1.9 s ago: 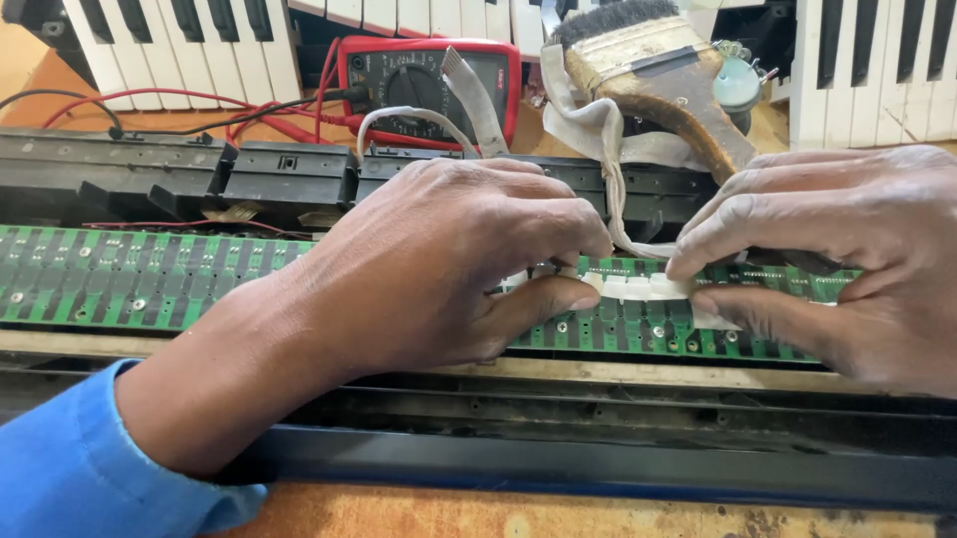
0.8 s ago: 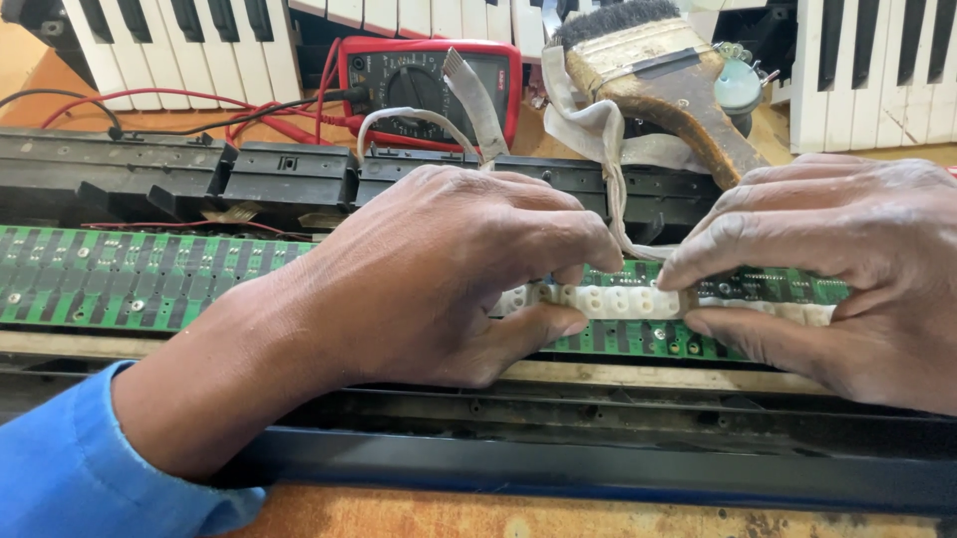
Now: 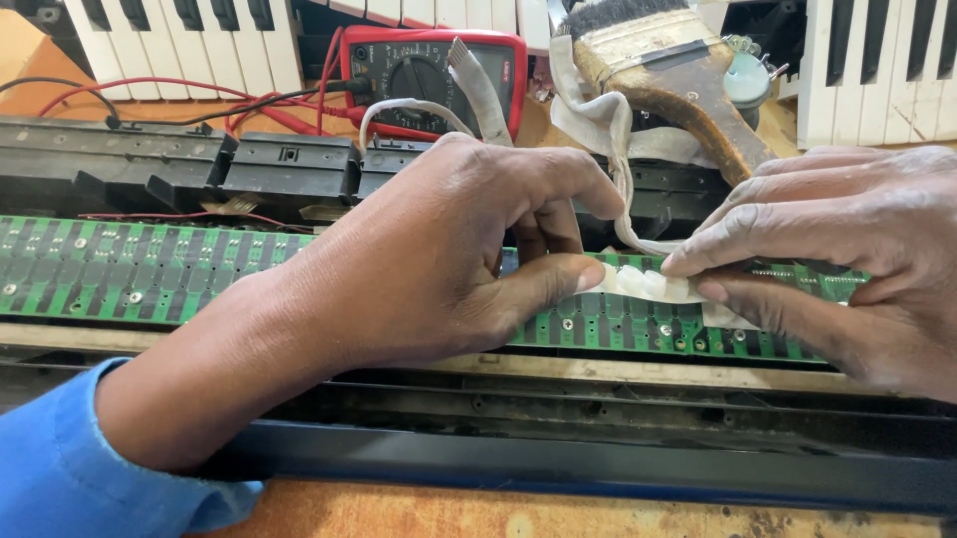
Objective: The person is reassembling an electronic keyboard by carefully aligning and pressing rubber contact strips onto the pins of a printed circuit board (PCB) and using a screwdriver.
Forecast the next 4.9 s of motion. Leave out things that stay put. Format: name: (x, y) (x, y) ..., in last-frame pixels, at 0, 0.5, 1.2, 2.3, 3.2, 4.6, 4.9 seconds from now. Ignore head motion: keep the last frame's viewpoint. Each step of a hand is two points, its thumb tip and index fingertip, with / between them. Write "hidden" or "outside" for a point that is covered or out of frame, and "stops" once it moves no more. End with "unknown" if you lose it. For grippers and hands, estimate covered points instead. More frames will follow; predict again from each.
white rubber contact strip: (622, 281) (621, 283) (620, 286) (581, 309) (579, 297) (676, 288) (677, 290)
left hand: (598, 280)/(618, 230) (597, 285)/(617, 228) (596, 289)/(616, 232) (569, 354)/(628, 263) (544, 314)/(611, 248) (607, 300)/(678, 282) (576, 296)/(675, 288)
right hand: (688, 301)/(660, 269) (684, 299)/(662, 276) (686, 319)/(669, 273) (681, 344)/(670, 284) (689, 338)/(671, 289) (696, 318)/(667, 263) (714, 305)/(665, 261)

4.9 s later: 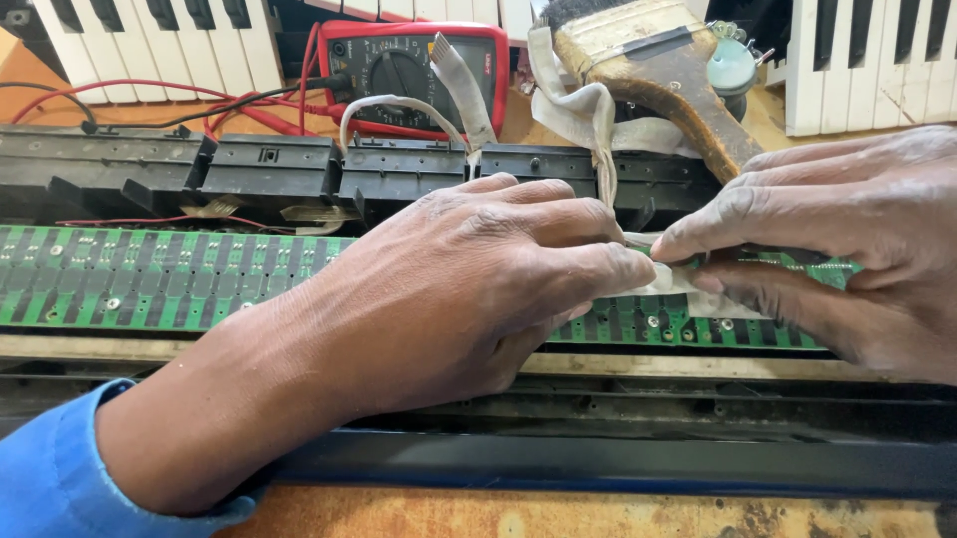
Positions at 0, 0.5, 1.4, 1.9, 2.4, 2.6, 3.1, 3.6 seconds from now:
left hand: (555, 289)/(654, 278) (547, 291)/(645, 280) (555, 275)/(649, 261) (527, 277)/(582, 289) (538, 271)/(589, 291) (538, 275)/(592, 289) (577, 286)/(588, 296) (593, 306)/(599, 308)
right hand: (697, 295)/(647, 251) (682, 305)/(648, 256) (693, 298)/(661, 262) (716, 299)/(679, 260) (726, 298)/(671, 262) (726, 296)/(669, 263) (725, 331)/(675, 259) (691, 331)/(667, 279)

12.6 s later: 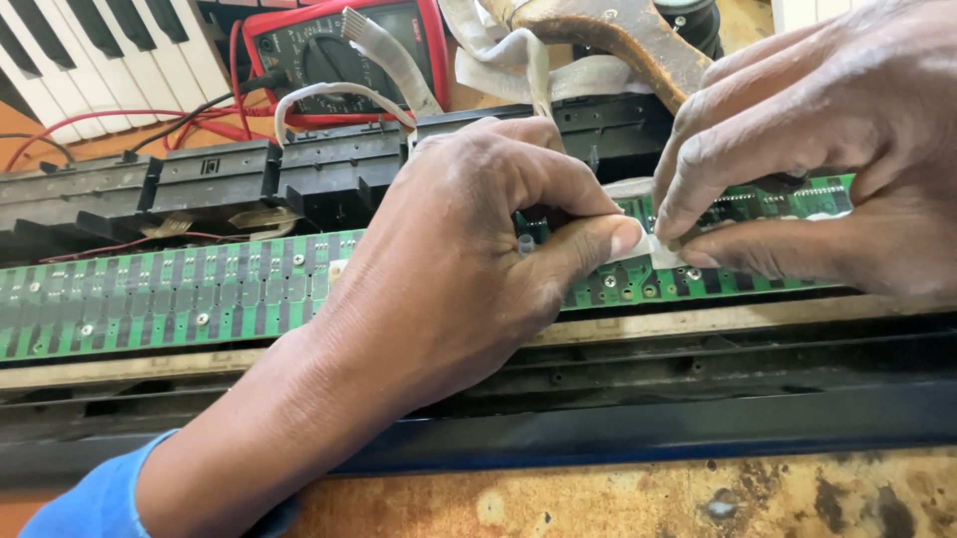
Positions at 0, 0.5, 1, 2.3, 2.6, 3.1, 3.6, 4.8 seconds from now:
white rubber contact strip: (634, 245) (646, 254) (605, 257) (457, 278) (452, 273) (511, 264) (543, 237) (541, 253)
left hand: (640, 233)/(624, 248) (643, 261)/(630, 259) (647, 275)/(620, 266) (390, 296)/(461, 258) (346, 212)/(425, 211) (461, 279)/(461, 257) (450, 257)/(458, 265) (439, 239)/(442, 260)

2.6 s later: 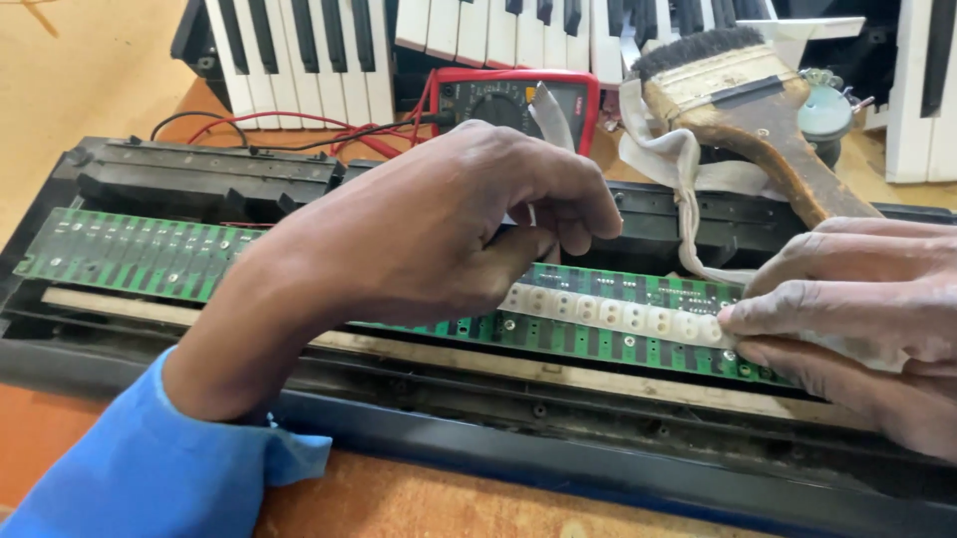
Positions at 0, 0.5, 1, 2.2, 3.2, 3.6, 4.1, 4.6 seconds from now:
white rubber contact strip: (568, 306) (634, 311) (656, 294) (667, 307) (671, 299) (673, 298) (700, 291) (671, 314)
left hand: (535, 237)/(598, 251) (605, 313)/(609, 294) (619, 292)/(616, 301) (600, 276)/(599, 293) (616, 271)/(589, 287) (616, 271)/(583, 286) (627, 267)/(615, 279) (603, 308)/(630, 298)
right hand: (743, 349)/(720, 329) (757, 336)/(720, 309) (814, 263)/(769, 244) (770, 334)/(737, 299) (784, 347)/(756, 299) (791, 348)/(764, 312) (872, 367)/(793, 309) (797, 364)/(746, 330)

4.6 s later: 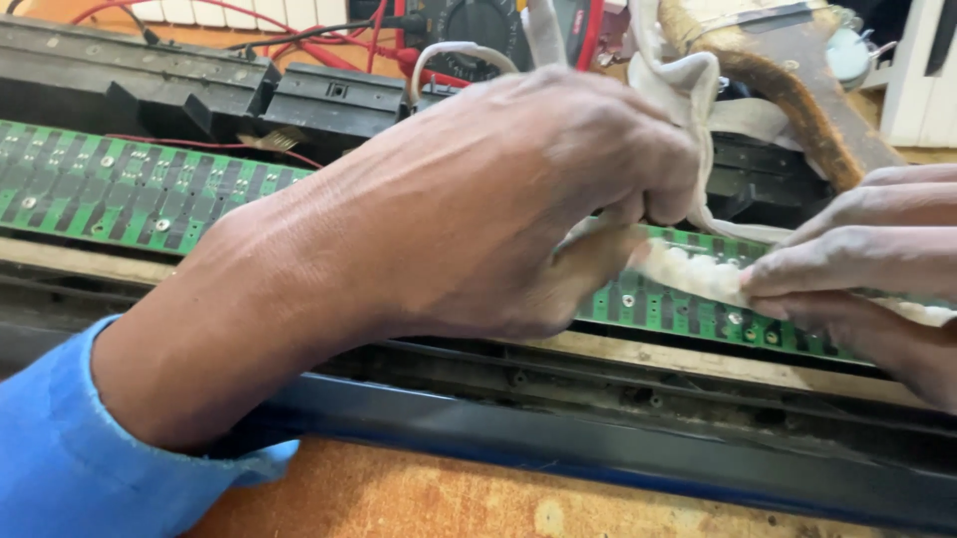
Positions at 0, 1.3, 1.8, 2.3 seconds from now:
white rubber contact strip: (670, 265) (631, 265) (671, 272) (620, 267)
left hand: (605, 251)/(643, 238) (700, 226)/(696, 209) (687, 292)/(681, 303) (635, 282)/(651, 274)
right hand: (789, 323)/(736, 287) outside (935, 265)/(905, 222) (750, 326)/(713, 282)

